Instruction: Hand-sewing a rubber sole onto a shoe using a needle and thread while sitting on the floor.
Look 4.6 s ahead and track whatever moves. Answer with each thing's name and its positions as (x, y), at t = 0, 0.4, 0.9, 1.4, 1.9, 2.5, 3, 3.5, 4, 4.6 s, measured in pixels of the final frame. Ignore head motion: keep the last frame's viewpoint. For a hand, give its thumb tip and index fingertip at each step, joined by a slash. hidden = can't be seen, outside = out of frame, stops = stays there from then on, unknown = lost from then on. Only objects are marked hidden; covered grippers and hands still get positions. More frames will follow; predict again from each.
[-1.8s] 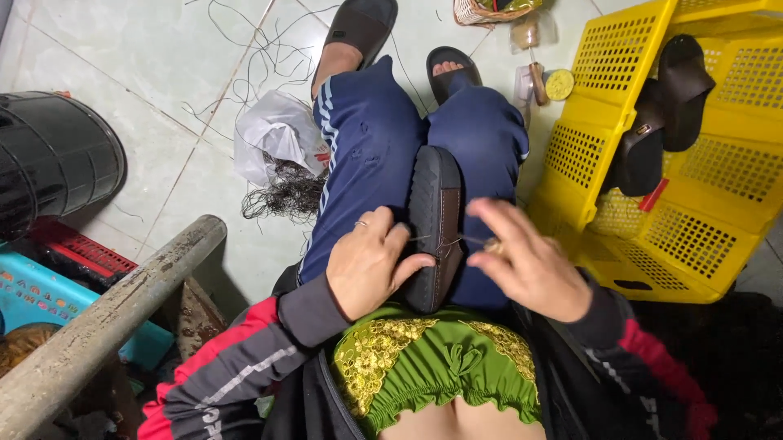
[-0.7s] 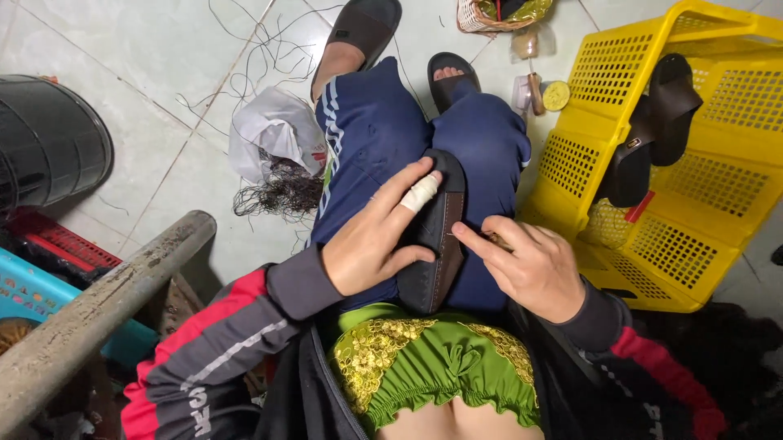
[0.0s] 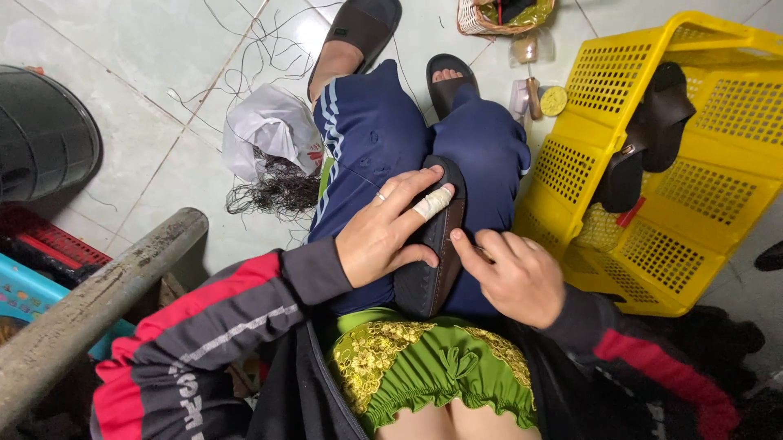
brown sandal with black rubber sole: (432, 237) (429, 235) (433, 232) (446, 227) (454, 228) (451, 227) (446, 231) (442, 229) (433, 234) (426, 242)
wooden-handled sewing awl: (482, 254) (466, 240) (475, 243) (484, 245) (487, 253) (490, 262) (501, 271) (498, 256) (496, 242) (456, 242)
dark sewing thread: hidden hidden hidden (459, 244) (476, 245) (466, 246) (469, 199) (427, 215) hidden hidden
left hand: (441, 265)/(449, 188) (426, 243)/(407, 236) (425, 254)/(425, 223) (461, 264)/(460, 255) (453, 260)/(451, 219) (442, 223)/(457, 246) (468, 107)/(467, 168) (406, 187)/(416, 131) (441, 257)/(442, 176) (432, 272)/(434, 189)
right hand: (483, 252)/(454, 231) (460, 251)/(456, 228) (473, 249)/(460, 228) (496, 247)/(482, 240) (520, 234)/(516, 208) (468, 276)/(473, 248) (482, 260)/(468, 256) (483, 242)/(463, 220) (491, 243)/(458, 218) (453, 249)/(448, 228)

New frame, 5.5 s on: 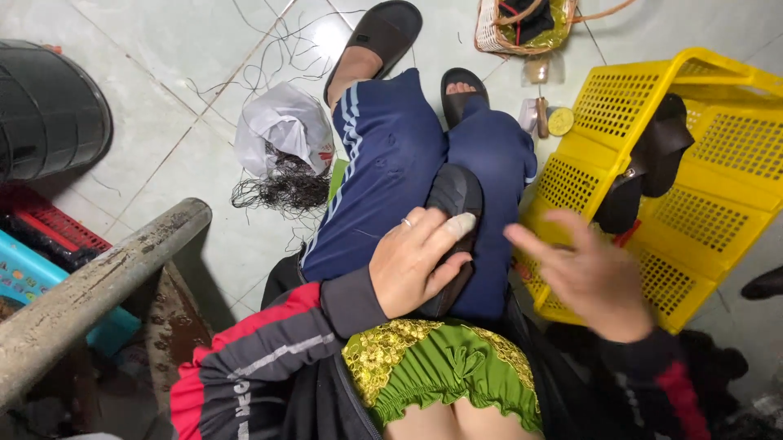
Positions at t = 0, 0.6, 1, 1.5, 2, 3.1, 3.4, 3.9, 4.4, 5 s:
brown sandal with black rubber sole: (450, 240) (467, 231) (467, 237) (459, 243) (458, 240) (447, 246) (455, 243) (467, 236) stops
wooden-handled sewing awl: (567, 237) (652, 229) (517, 262) (516, 249) (515, 236) (556, 248) (567, 251) (536, 246) (504, 241) (530, 260)
dark sewing thread: hidden (505, 232) (479, 248) hidden hidden hidden (502, 238) (487, 250) (483, 246) (480, 243)
left hand: (464, 259)/(470, 218) (468, 264)/(470, 249) (456, 251)/(455, 262) (471, 94)/(483, 137) (460, 245)/(470, 186) (447, 249)/(444, 220) (465, 251)/(490, 223) (468, 262)/(471, 245) (474, 259)/(478, 244) (463, 248)/(446, 252)
right hand: (554, 251)/(517, 224) (679, 210)/(691, 203) (500, 262)/(498, 223) (494, 255)/(485, 244) (512, 240)/(479, 224) (475, 248)/(471, 228) (567, 258)/(527, 231) (630, 279)/(615, 274) (509, 243)/(500, 234) (501, 270)/(497, 249)

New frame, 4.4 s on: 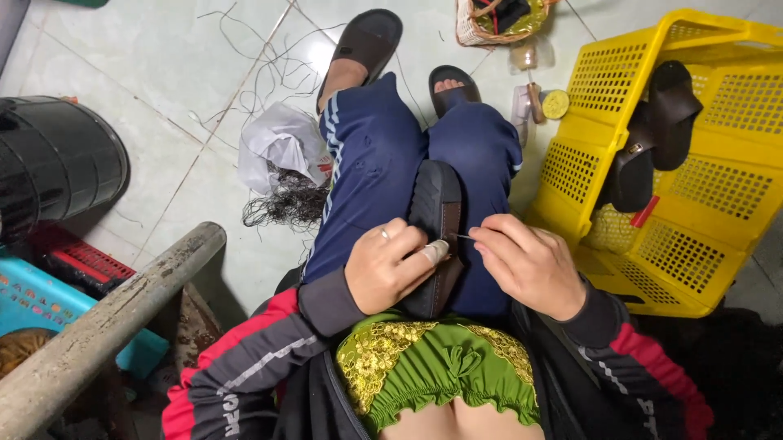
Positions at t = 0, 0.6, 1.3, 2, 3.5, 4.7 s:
wooden-handled sewing awl: (476, 238) (506, 256) (495, 245) (484, 235) (495, 235) (498, 244)
dark sewing thread: (454, 244) (451, 242) (377, 185) hidden (456, 243) hidden
left hand: (444, 258)/(447, 243) (432, 248)/(419, 253) (342, 125)/(332, 157) (435, 252)/(423, 204) (438, 245)/(453, 238) (382, 74)/(428, 108)
right hand: (480, 240)/(472, 231) (478, 267)/(472, 246) (488, 237)/(454, 220) (489, 238)/(451, 221) (495, 245)/(471, 230) (470, 243)/(465, 231)

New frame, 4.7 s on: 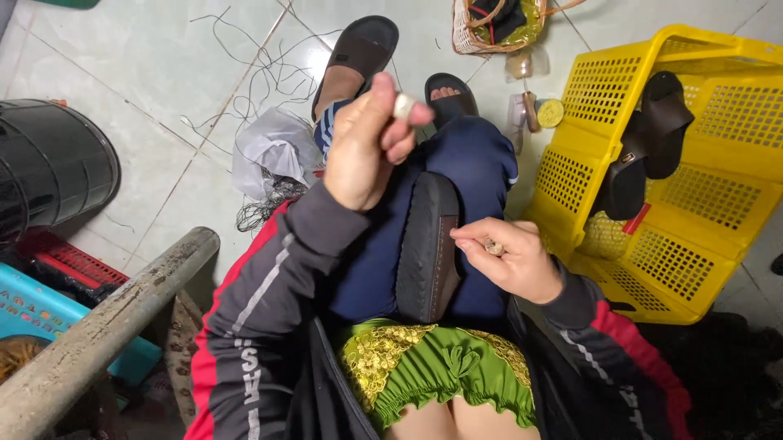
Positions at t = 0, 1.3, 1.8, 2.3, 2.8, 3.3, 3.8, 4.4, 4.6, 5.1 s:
brown sandal with black rubber sole: (428, 247) (410, 258) (419, 254) (429, 249) (430, 247) (427, 254) (428, 255) (424, 258) (421, 261) (413, 260)
wooden-handled sewing awl: (492, 247) hidden hidden (470, 234) (486, 236) (487, 253) (504, 261) (493, 224) (490, 233) (451, 229)
dark sewing thread: hidden hidden hidden (456, 244) (444, 231) (455, 235) (424, 182) (418, 226) hidden hidden
left hand: (377, 81)/(422, 114) (418, 272)/(393, 268) (418, 240)/(412, 232) (441, 252)/(452, 242) (442, 260)/(402, 232) (420, 206)/(447, 221) (415, 84)/(453, 116) (419, 239)/(414, 183) (432, 254)/(422, 207) (422, 253)/(394, 245)
right hand: (464, 246)/(459, 235) (447, 243)/(442, 225) (474, 236)/(442, 226) (479, 241)/(464, 228) (465, 257)/(472, 189) (455, 264)/(462, 213) (476, 253)/(464, 242) (485, 223)/(455, 214) (484, 231)/(449, 221) (452, 234)/(441, 220)

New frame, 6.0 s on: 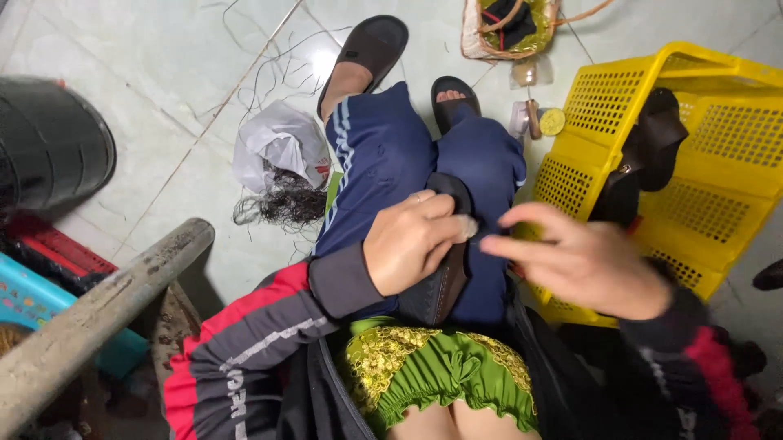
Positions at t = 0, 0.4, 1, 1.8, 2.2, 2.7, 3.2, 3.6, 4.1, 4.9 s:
brown sandal with black rubber sole: (439, 249) (452, 244) (450, 251) (448, 251) (449, 252) (441, 259) (436, 261) (427, 262) (425, 253) (449, 248)
wooden-handled sewing awl: hidden hidden (478, 231) (497, 226) (507, 223) (498, 231) (490, 240) (481, 236) (471, 232) (473, 220)
dark sewing thread: hidden (467, 235) (460, 233) (441, 203) (431, 187) hidden hidden hidden hidden hidden
left hand: (457, 236)/(469, 230) (455, 250)/(451, 249) (446, 236)/(429, 255) (452, 93)/(482, 122) (361, 80)/(382, 125) (450, 249)/(449, 188) (451, 255)/(443, 208) (443, 256)/(437, 209) (417, 229)/(429, 220) (467, 247)/(453, 197)
right hand: (527, 258)/(491, 240) (539, 251)/(519, 237) (477, 217)/(469, 219) (476, 207)/(471, 194) (483, 226)/(482, 190) (500, 232)/(469, 216) (498, 240)/(464, 219) (466, 236)/(450, 226) (470, 239)/(461, 211) (500, 271)/(464, 246)

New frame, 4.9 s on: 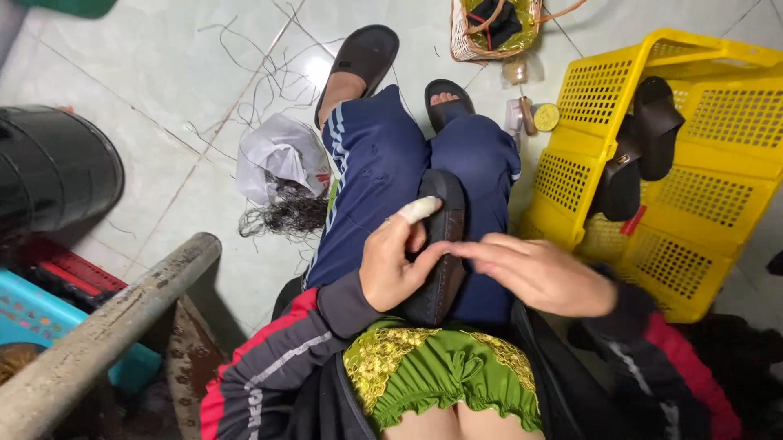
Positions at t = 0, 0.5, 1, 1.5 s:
wooden-handled sewing awl: (458, 219) (457, 211) (487, 256) (499, 274)
dark sewing thread: hidden (438, 208) (422, 222) (460, 245)
left hand: (455, 246)/(434, 198) (442, 251)/(424, 208) (398, 227)/(392, 221) (430, 238)/(408, 240)
right hand: (488, 266)/(450, 245) (467, 203)/(456, 192) (476, 260)/(479, 262) (487, 269)/(481, 271)

